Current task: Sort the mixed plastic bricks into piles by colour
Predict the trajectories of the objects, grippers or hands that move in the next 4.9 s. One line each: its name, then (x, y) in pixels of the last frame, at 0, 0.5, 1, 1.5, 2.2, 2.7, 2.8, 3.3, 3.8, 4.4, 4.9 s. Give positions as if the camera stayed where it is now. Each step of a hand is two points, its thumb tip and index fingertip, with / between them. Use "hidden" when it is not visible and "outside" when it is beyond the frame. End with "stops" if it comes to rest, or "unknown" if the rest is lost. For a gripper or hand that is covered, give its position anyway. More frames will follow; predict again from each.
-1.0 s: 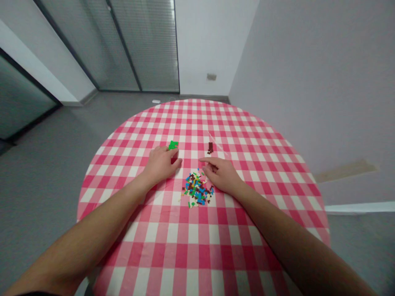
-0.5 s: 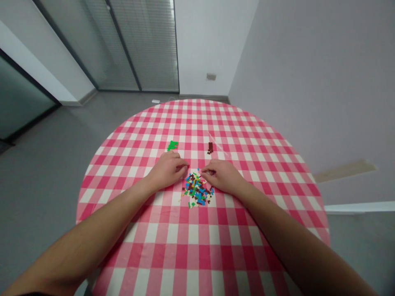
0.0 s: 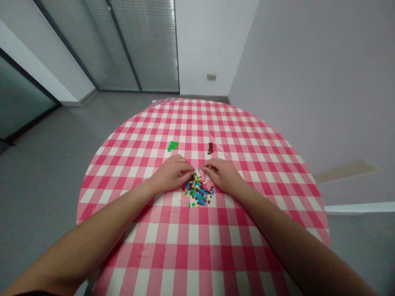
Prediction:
small green brick: hidden (197, 170) (197, 173) (175, 152) (174, 151) (173, 151) (173, 151) hidden hidden hidden hidden
small brown brick: hidden hidden hidden hidden hidden hidden hidden hidden hidden (209, 186) (214, 157)
left hand: (194, 173)/(195, 173) (196, 172)/(196, 172) (196, 173)/(197, 175) (175, 153)/(175, 155) (170, 158)/(179, 157) (168, 156)/(175, 156) (168, 156)/(175, 155) (169, 158)/(175, 153) (181, 169)/(189, 171) (186, 173)/(193, 177) (186, 173)/(193, 178)
right hand: (204, 168)/(202, 171) (202, 172)/(202, 169) (200, 174)/(199, 172) (204, 169)/(201, 163) (206, 167)/(202, 162) (207, 166)/(202, 162) (207, 167)/(202, 162) (211, 161)/(207, 159) (217, 181)/(209, 183) (216, 187)/(209, 189) (217, 159)/(214, 158)

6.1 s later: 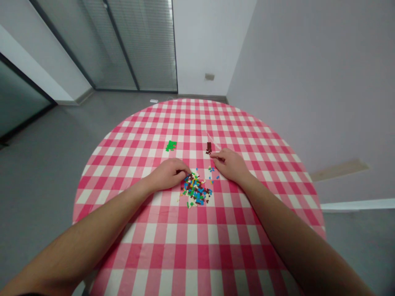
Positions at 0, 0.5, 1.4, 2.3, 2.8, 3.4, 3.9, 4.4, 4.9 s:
thin brown brick: hidden hidden hidden (187, 178) (189, 170) (195, 174) (206, 159) (212, 156) (210, 155)
left hand: (184, 173)/(191, 177) (186, 174)/(193, 176) (186, 177)/(193, 179) (186, 179)/(190, 182) (188, 168)/(190, 172) (195, 175)/(193, 176) (192, 169)/(193, 172) (190, 168)/(190, 171) (189, 168)/(190, 170)
right hand: (215, 159)/(210, 157) (214, 158)/(209, 155) (212, 160)/(207, 157) (212, 159)/(208, 156) (209, 163)/(204, 161) (198, 175)/(195, 173) (209, 161)/(206, 160) (216, 156)/(212, 155) (216, 158)/(211, 156)

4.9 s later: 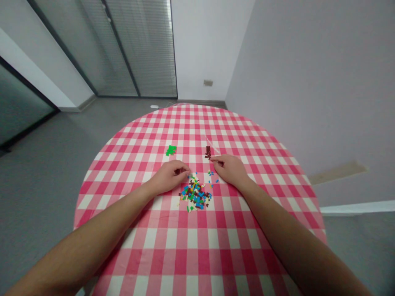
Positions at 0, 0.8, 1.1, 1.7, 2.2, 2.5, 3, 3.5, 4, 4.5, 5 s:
small brown brick: hidden hidden hidden hidden (206, 196) (206, 192) (214, 161) (212, 163) (210, 161) stops
left hand: (188, 172)/(190, 174) (188, 177)/(191, 180) (187, 177)/(191, 180) (187, 177)/(190, 180) (187, 177)/(190, 180) (187, 177)/(190, 181) (187, 177)/(190, 180) (187, 177)/(190, 181) (187, 177)/(191, 180) (187, 177)/(191, 180) (181, 191)/(180, 193)
right hand: (215, 162)/(210, 160) (208, 175)/(206, 177) (210, 192)/(207, 197) (214, 196)/(210, 201) (215, 195)/(213, 201) (214, 194)/(209, 197) (217, 163)/(215, 164) (219, 164)/(214, 164) (218, 165)/(210, 161) (217, 165)/(209, 162) (213, 166)/(207, 166)

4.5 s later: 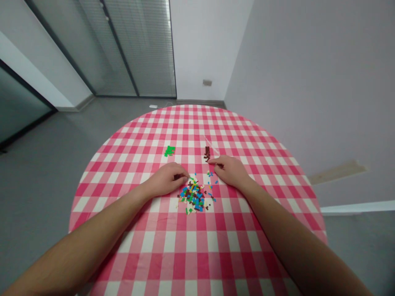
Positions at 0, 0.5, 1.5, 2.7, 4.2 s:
small brown brick: hidden (181, 191) (186, 178) (193, 179) (209, 163)
left hand: (186, 178)/(190, 181) (180, 192)/(179, 194) (186, 180)/(185, 181) (193, 182)/(189, 180) (184, 175)/(189, 175)
right hand: (217, 165)/(208, 162) (212, 166)/(206, 166) (209, 171)/(203, 171) (195, 182)/(194, 183) (214, 165)/(208, 164)

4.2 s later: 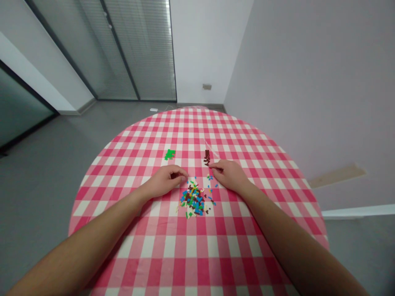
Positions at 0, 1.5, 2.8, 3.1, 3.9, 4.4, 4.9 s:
small green brick: hidden hidden (193, 179) (193, 179) (165, 159) stops
small brown brick: hidden hidden hidden (197, 181) (211, 162) (210, 163) (207, 165)
left hand: (184, 178)/(189, 179) (185, 182)/(193, 181) (194, 182)/(194, 183) (195, 182)/(194, 183) (164, 161)/(163, 163) (162, 160)/(164, 161) (162, 156)/(163, 158)
right hand: (214, 169)/(208, 167) (210, 177)/(207, 180) (197, 182)/(199, 182) (198, 182)/(199, 182) (213, 164)/(211, 163) (213, 165)/(210, 163) (211, 167)/(207, 165)

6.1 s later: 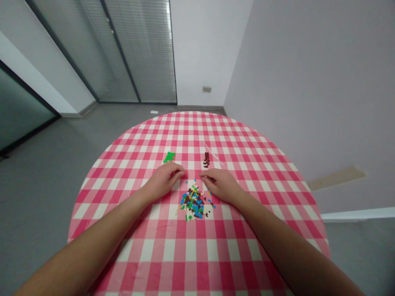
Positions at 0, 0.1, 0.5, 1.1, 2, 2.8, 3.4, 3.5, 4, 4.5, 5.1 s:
left hand: (182, 172)/(185, 175) (174, 167)/(177, 168) (167, 167)/(170, 168) (166, 173)/(170, 170) (165, 173)/(172, 170) (173, 177)/(182, 177) (185, 190)/(195, 192) (183, 191)/(194, 194) (182, 190)/(192, 195) (181, 190)/(192, 194) (189, 189)/(192, 192)
right hand: (204, 178)/(197, 176) (204, 178)/(198, 176) (205, 177)/(198, 175) (205, 177)/(199, 176) (205, 177)/(199, 175) (205, 178)/(199, 177) (200, 188)/(194, 189) (202, 189)/(196, 190) (200, 192)/(194, 190) (201, 195)/(195, 195) (199, 190)/(198, 191)

